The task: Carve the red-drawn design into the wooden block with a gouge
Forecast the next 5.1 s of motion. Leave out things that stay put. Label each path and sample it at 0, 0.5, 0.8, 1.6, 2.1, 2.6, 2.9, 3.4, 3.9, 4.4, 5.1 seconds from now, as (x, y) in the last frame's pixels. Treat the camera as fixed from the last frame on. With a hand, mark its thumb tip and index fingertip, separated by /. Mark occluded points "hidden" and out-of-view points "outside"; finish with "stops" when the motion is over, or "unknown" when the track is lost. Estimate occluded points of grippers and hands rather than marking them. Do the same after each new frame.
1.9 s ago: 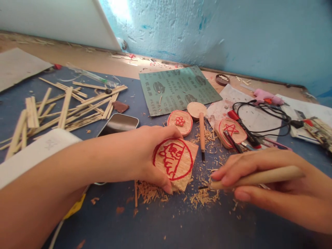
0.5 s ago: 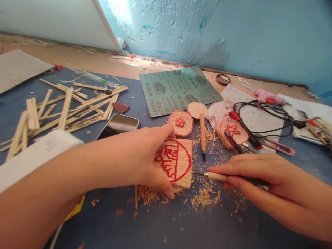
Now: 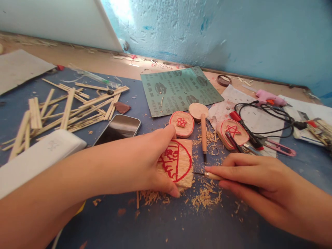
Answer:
gouge with pale wooden handle: (233, 181) (229, 181) (234, 183) (236, 185) (234, 183) (234, 186) (233, 188) (241, 187) (250, 186) (246, 177) (244, 226)
left hand: (188, 196)/(174, 146) (184, 196)/(173, 147) (186, 196)/(174, 144) (186, 197)/(175, 143) (186, 197)/(175, 144) (182, 190)/(174, 144) (181, 192)/(173, 143) (182, 195)/(175, 142) (182, 193)/(173, 146) (182, 192)/(174, 146) (182, 189)/(174, 144)
right hand: (223, 180)/(204, 180) (230, 180)/(203, 176) (219, 181)/(207, 175) (225, 184)/(204, 179) (218, 181)/(207, 176) (246, 198)/(207, 180) (220, 184)/(207, 193) (245, 200)/(207, 183) (232, 183)/(244, 181) (222, 176)/(212, 176) (220, 208)/(189, 202)

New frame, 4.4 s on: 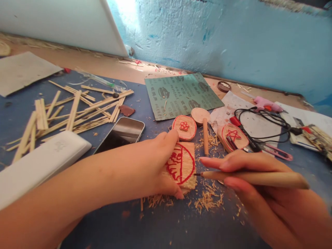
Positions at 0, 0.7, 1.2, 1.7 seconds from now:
gouge with pale wooden handle: (249, 178) (248, 225) (254, 195) (259, 190)
left hand: (187, 194)/(177, 149) (186, 191)/(177, 147) (187, 195)/(177, 149) (189, 195)/(178, 156)
right hand: (226, 178)/(217, 178) (225, 209)/(195, 203) (228, 190)/(208, 180) (237, 193)/(222, 190)

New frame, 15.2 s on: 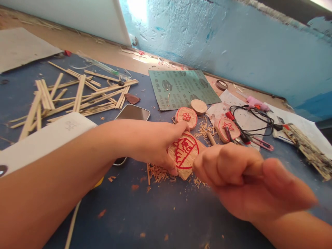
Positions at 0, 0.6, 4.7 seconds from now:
wooden block with red design: (185, 154) (184, 155) (187, 146)
left hand: (176, 175)/(186, 134) (176, 175)/(185, 139) (184, 162)/(199, 139)
right hand: (260, 140)/(250, 186) (242, 110)/(235, 142) (190, 135)/(181, 132)

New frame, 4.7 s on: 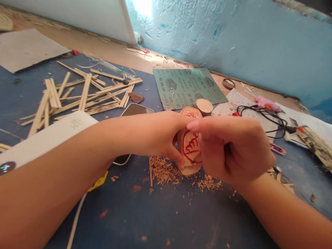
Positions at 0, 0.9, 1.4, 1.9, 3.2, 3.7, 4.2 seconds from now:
wooden block with red design: (191, 148) (191, 146) (192, 146) (193, 145) (193, 145) (187, 150) (202, 142)
gouge with orange-brown wooden handle: hidden hidden hidden hidden (202, 143) (195, 155) hidden
left hand: (188, 164)/(204, 141) (189, 164)/(208, 138) (188, 165)/(206, 137) (186, 166)/(206, 138) (188, 141)/(197, 144) (190, 142)/(195, 150) (204, 137)/(213, 125)

